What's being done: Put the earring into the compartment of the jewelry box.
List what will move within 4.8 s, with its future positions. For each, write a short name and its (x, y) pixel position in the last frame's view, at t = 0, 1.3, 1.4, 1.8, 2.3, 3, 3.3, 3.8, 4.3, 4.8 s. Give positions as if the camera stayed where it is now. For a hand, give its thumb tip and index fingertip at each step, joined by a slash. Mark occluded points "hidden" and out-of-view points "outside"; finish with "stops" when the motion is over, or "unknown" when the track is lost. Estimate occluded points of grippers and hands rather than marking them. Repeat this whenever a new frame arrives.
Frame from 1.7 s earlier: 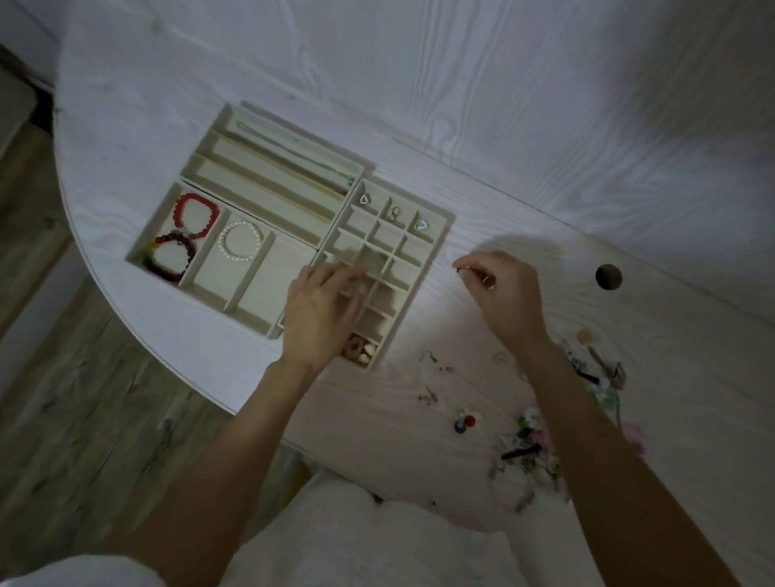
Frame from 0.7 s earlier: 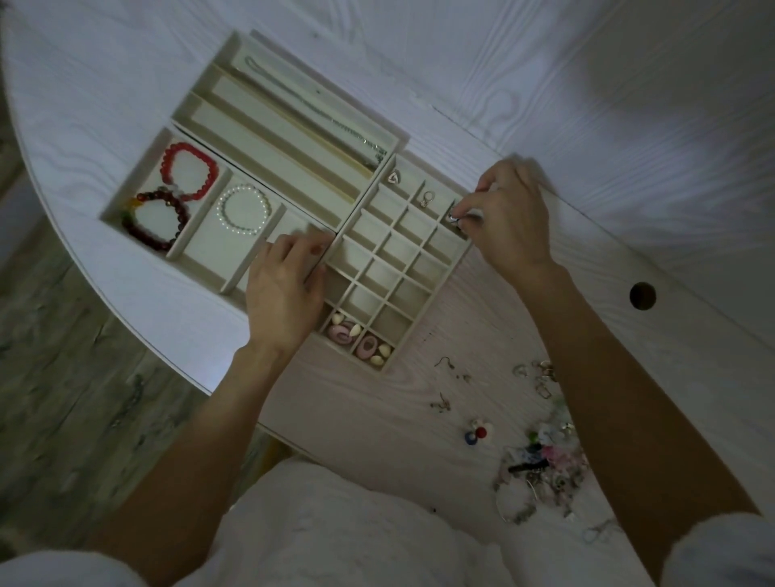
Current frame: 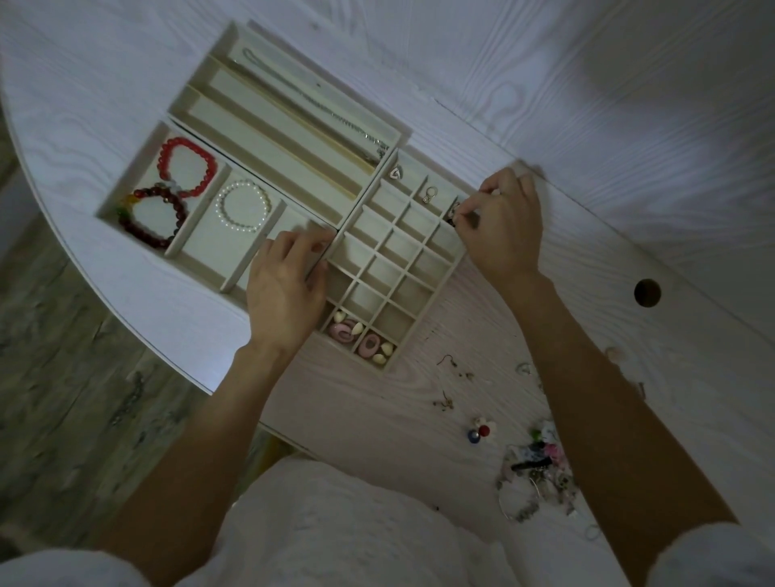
silver heart earring: hidden hidden hidden (505, 254) (464, 217) stops
left hand: (316, 265)/(327, 232) (414, 321)/(424, 294) (414, 322)/(422, 295) (426, 319)/(426, 293) (433, 305)/(429, 286) stops
right hand: (465, 208)/(465, 212) (522, 379)/(526, 383) (524, 376)/(529, 381) (512, 247)/(507, 250) (475, 212)/(469, 215) (480, 206)/(478, 211) (486, 204)/(481, 208) (485, 213)/(483, 224) (495, 228)/(475, 233) (477, 225)/(472, 213)

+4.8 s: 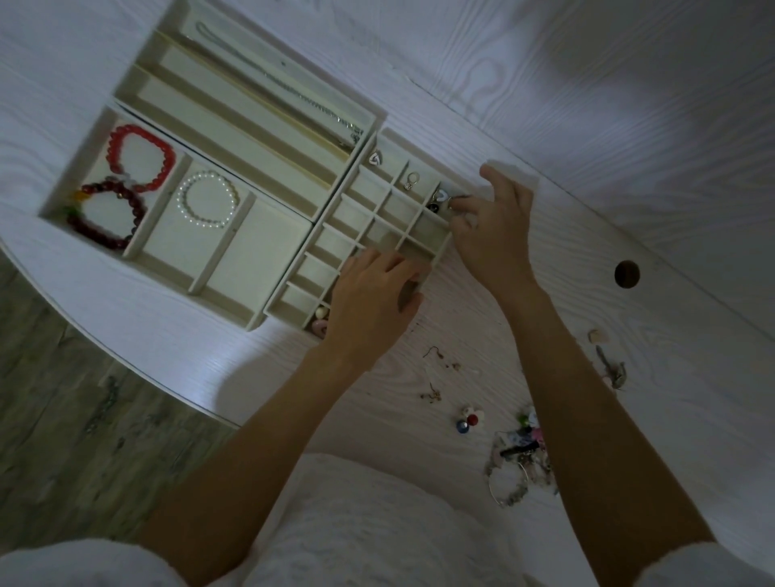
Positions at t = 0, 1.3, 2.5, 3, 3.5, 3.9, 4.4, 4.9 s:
dangling hook earring: (441, 357) (456, 371) (433, 227) stops
left hand: (416, 292)/(413, 274) (405, 305)/(413, 275) (409, 230)/(417, 210) (409, 231)/(410, 217) (404, 227)/(403, 209) (414, 239)/(412, 230) (413, 235)/(409, 225) (401, 327)/(414, 290)
right hand: (459, 213)/(453, 199) (474, 374)/(478, 362) (449, 241)/(451, 239) (446, 227)/(448, 217) (443, 235)/(441, 238) (449, 237)/(447, 244) (462, 242)/(460, 238) (450, 407)/(463, 383)

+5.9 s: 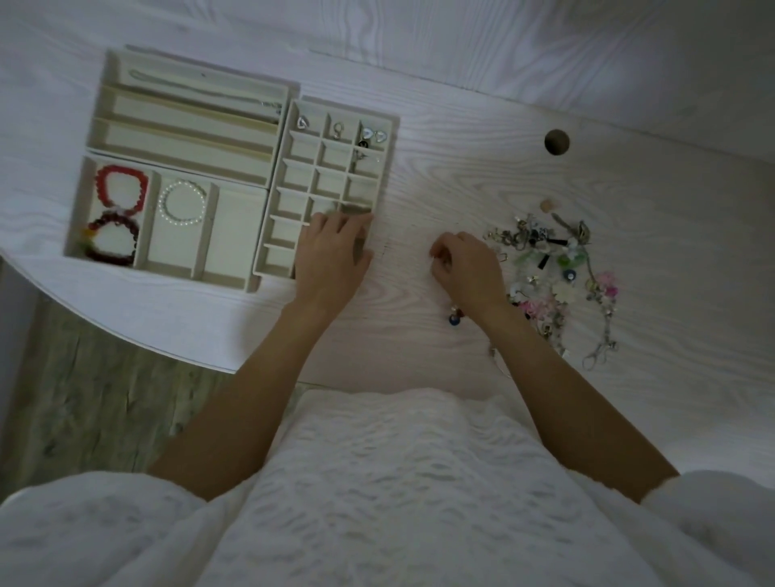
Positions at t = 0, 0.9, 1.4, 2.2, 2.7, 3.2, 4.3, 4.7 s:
dangling hook earring: (432, 257) (357, 161) (364, 163) stops
gold ring earring: hidden hidden hidden hidden hidden (488, 236) (445, 219) (377, 172)
left hand: (365, 252)/(362, 218) (336, 202)/(333, 197) (338, 177)/(341, 160) (350, 175)/(351, 170) (351, 189)/(357, 170) (370, 234)/(367, 208) (369, 234)/(368, 209) (327, 192)/(322, 182)
right hand: (438, 260)/(434, 255) (370, 156)/(361, 155) (376, 169)/(382, 164) (378, 183)/(385, 180) (395, 182)/(388, 175) (491, 238)/(498, 242) (454, 228)/(456, 232) (381, 163)/(380, 165)

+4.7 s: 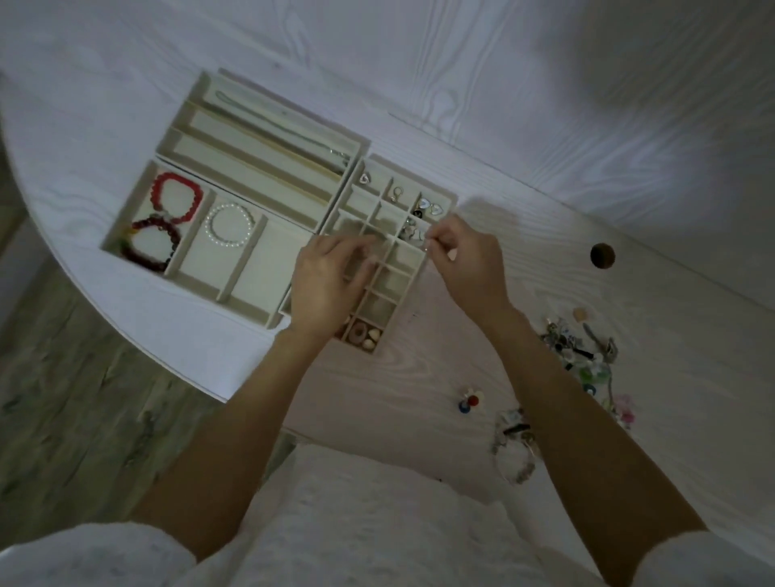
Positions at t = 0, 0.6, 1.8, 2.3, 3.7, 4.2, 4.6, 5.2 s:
gold ring earring: (425, 246) (400, 196) (400, 196) (407, 194) (399, 194) stops
left hand: (372, 253)/(369, 240) (375, 210)/(373, 192) (384, 209)/(389, 200) (390, 198)/(391, 197) (374, 201)/(384, 190) (375, 203)/(374, 188) stops
right hand: (432, 238)/(429, 240) (404, 191)/(405, 189) (424, 199)/(414, 200) (420, 192)/(419, 202) (426, 205)/(417, 202) (419, 198)/(418, 207) (418, 204)/(414, 211) (421, 202)/(413, 203)

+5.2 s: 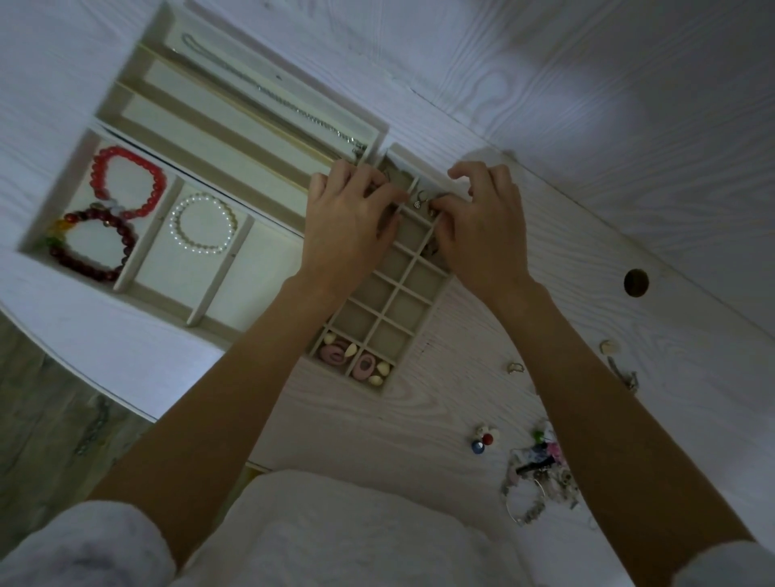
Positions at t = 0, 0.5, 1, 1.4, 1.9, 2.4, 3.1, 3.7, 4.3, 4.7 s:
gold curved earring: (515, 367) (515, 367) (515, 367) (515, 367) (515, 367) (515, 367) (507, 370) (500, 373) (494, 370) (430, 278)
left hand: (391, 211)/(395, 193) (392, 208)/(394, 193) (392, 209)/(394, 192) (393, 209)/(395, 192) (392, 211)/(393, 192) (395, 212)/(394, 194) (399, 347)/(413, 316) (404, 344)/(424, 313) (408, 341)/(427, 319) (402, 345)/(404, 337)
right hand: (451, 213)/(439, 212) (440, 206)/(427, 207) (444, 213)/(433, 216) (440, 215)/(427, 216) (445, 206)/(441, 211) (451, 215)/(439, 208) (514, 377)/(516, 362) (516, 377)/(514, 360) (495, 371)/(492, 374) (432, 275)/(431, 270)

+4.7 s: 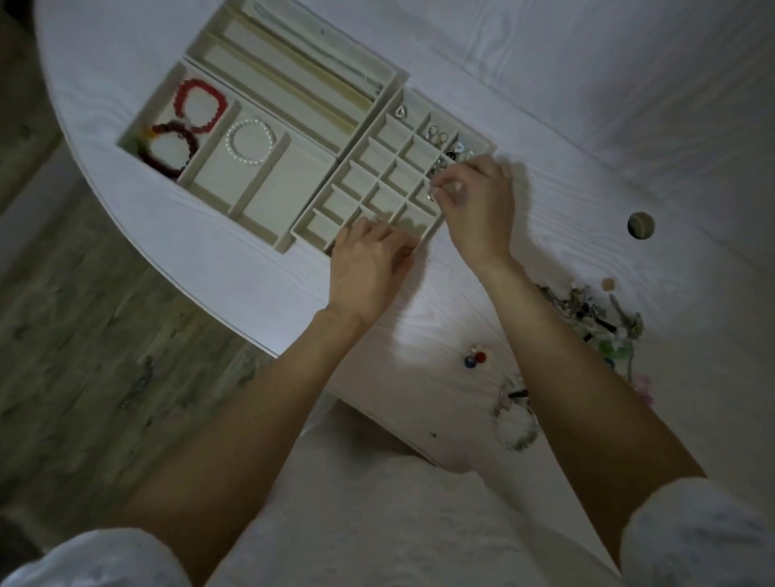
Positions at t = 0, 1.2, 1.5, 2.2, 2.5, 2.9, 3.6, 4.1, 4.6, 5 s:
gold curved earring: hidden (536, 322) (536, 322) (456, 242) (429, 197) (433, 201) (435, 194) (430, 202) stops
right hand: (433, 191)/(433, 186) (465, 201)/(464, 194) (554, 320)/(559, 309) (458, 241)/(457, 242) (426, 195)/(430, 193) (440, 197)/(440, 193) (442, 187)/(441, 183) (429, 186)/(433, 183) (429, 201)/(430, 192) (436, 192)/(437, 191)

